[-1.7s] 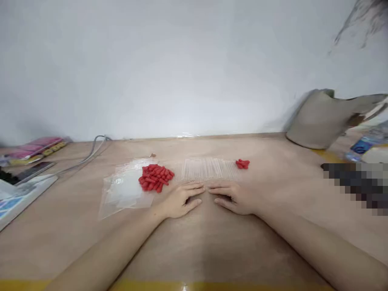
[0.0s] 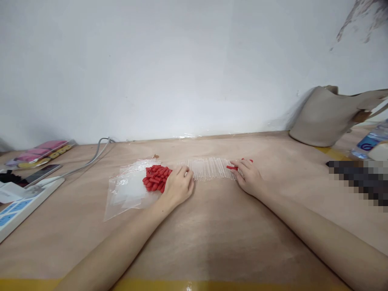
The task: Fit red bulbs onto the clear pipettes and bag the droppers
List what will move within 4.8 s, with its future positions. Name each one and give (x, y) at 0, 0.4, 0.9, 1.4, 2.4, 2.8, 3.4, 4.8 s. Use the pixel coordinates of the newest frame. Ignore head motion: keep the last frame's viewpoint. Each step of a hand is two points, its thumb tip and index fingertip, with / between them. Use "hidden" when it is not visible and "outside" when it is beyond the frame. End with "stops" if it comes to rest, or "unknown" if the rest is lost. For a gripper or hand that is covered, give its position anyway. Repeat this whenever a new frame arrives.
red rubber bulb: (231, 168) (230, 169) (230, 169) (229, 170) (230, 168) (230, 172) (221, 177) (218, 180)
clear pipette: hidden hidden hidden hidden (198, 163) (204, 178) stops
left hand: (192, 179)/(194, 178) (200, 165)/(192, 165) (197, 165)/(189, 166) (195, 166)/(189, 167) (197, 158)/(193, 161) (198, 182)/(200, 181) (193, 183)/(203, 177) (197, 184)/(208, 181)
right hand: (233, 170)/(229, 163) (233, 171)/(227, 167) (232, 171)/(226, 169) (232, 172)/(226, 169) (233, 170)/(228, 169) (232, 174)/(226, 171) (220, 179)/(215, 172) (218, 183)/(213, 182)

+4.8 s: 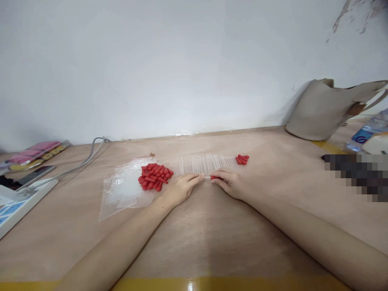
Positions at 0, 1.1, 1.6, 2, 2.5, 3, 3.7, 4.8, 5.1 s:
red rubber bulb: (215, 177) (219, 177) (218, 181) (216, 181) (218, 179) (217, 178) (253, 148) hidden hidden
clear pipette: (201, 178) (204, 179) (204, 183) (202, 183) (201, 182) (202, 181) (256, 160) hidden hidden
left hand: (194, 182)/(204, 178) (200, 183)/(201, 179) (202, 185)/(204, 184) stops
right hand: (214, 179)/(209, 179) (217, 179)/(213, 178) (216, 183)/(212, 183) (214, 183)/(210, 183) (217, 183)/(214, 181) (218, 180)/(214, 179) (250, 145)/(249, 144) (243, 156)/(246, 159) (245, 152)/(246, 155)

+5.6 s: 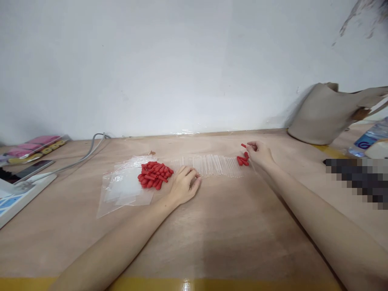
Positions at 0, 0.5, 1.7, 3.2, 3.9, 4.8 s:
red rubber bulb: (245, 146) (219, 172) (219, 177) (219, 184) (224, 182) (223, 182)
clear pipette: hidden (206, 163) (204, 176) (208, 184) stops
left hand: (200, 178)/(199, 179) (209, 161)/(202, 161) (200, 178)/(203, 179) (202, 187)/(211, 185) (203, 185)/(205, 184) (205, 186)/(207, 186)
right hand: (247, 146)/(246, 145) (224, 175)/(216, 172) (223, 179)/(214, 176) (220, 187)/(215, 187) (221, 184)/(218, 183) (217, 186)/(215, 186)

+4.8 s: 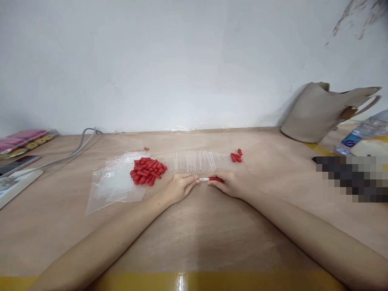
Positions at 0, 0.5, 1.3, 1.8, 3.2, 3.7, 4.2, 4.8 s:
red rubber bulb: (215, 179) (231, 144) (246, 148) hidden (241, 152) stops
clear pipette: (199, 179) (217, 161) (248, 159) hidden (247, 162) stops
red rubber bulb: hidden hidden (239, 156) (239, 152) (215, 175) (215, 177) (217, 172) (213, 175)
clear pipette: hidden hidden hidden hidden hidden (213, 163) (204, 157) (200, 175)
left hand: (198, 182)/(200, 182) (200, 181)/(199, 163) (198, 180)/(200, 166) (198, 182)/(201, 172) (210, 154)/(202, 155) (212, 157)/(203, 156) (202, 160)/(201, 161) (194, 178)/(200, 175)
right hand: (210, 182)/(208, 182) (225, 146)/(226, 137) (237, 150)/(237, 145) (234, 154)/(239, 160) (217, 177)/(212, 177) (216, 178)/(212, 177) (218, 173)/(215, 174) (214, 177)/(207, 175)

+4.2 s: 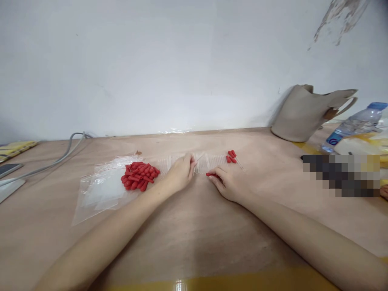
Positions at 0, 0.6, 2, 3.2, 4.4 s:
red rubber bulb: (210, 174) (206, 177) (207, 179) stops
clear pipette: (198, 159) (193, 178) (194, 180) (193, 184) (193, 183)
left hand: (195, 163)/(195, 163) (188, 181)/(194, 177) (189, 184)/(197, 180) (191, 186)/(195, 185) (191, 185)/(194, 184)
right hand: (211, 176)/(209, 176) (207, 180)/(201, 178) (207, 182)/(201, 181) (204, 186)/(201, 184) (207, 184)/(203, 180)

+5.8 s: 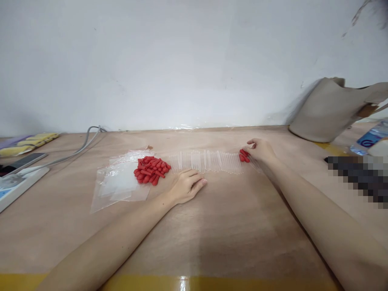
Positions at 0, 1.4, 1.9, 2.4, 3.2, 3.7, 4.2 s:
red rubber bulb: (246, 158) (215, 182) (215, 178) (217, 171) (215, 175) (216, 177) (216, 181)
clear pipette: hidden hidden (208, 159) (201, 172) (202, 175) (204, 177) (204, 180)
left hand: (205, 181)/(203, 184) (209, 156)/(202, 157) (205, 154)/(201, 155) (196, 175)/(200, 173) (200, 177)/(204, 175) (198, 180)/(208, 177) (196, 182)/(208, 179)
right hand: (244, 148)/(247, 145) (215, 190)/(212, 183) (217, 179)/(215, 180) (221, 174)/(213, 171) (216, 177)/(210, 175) (216, 179)/(210, 179) (216, 183)/(211, 182)

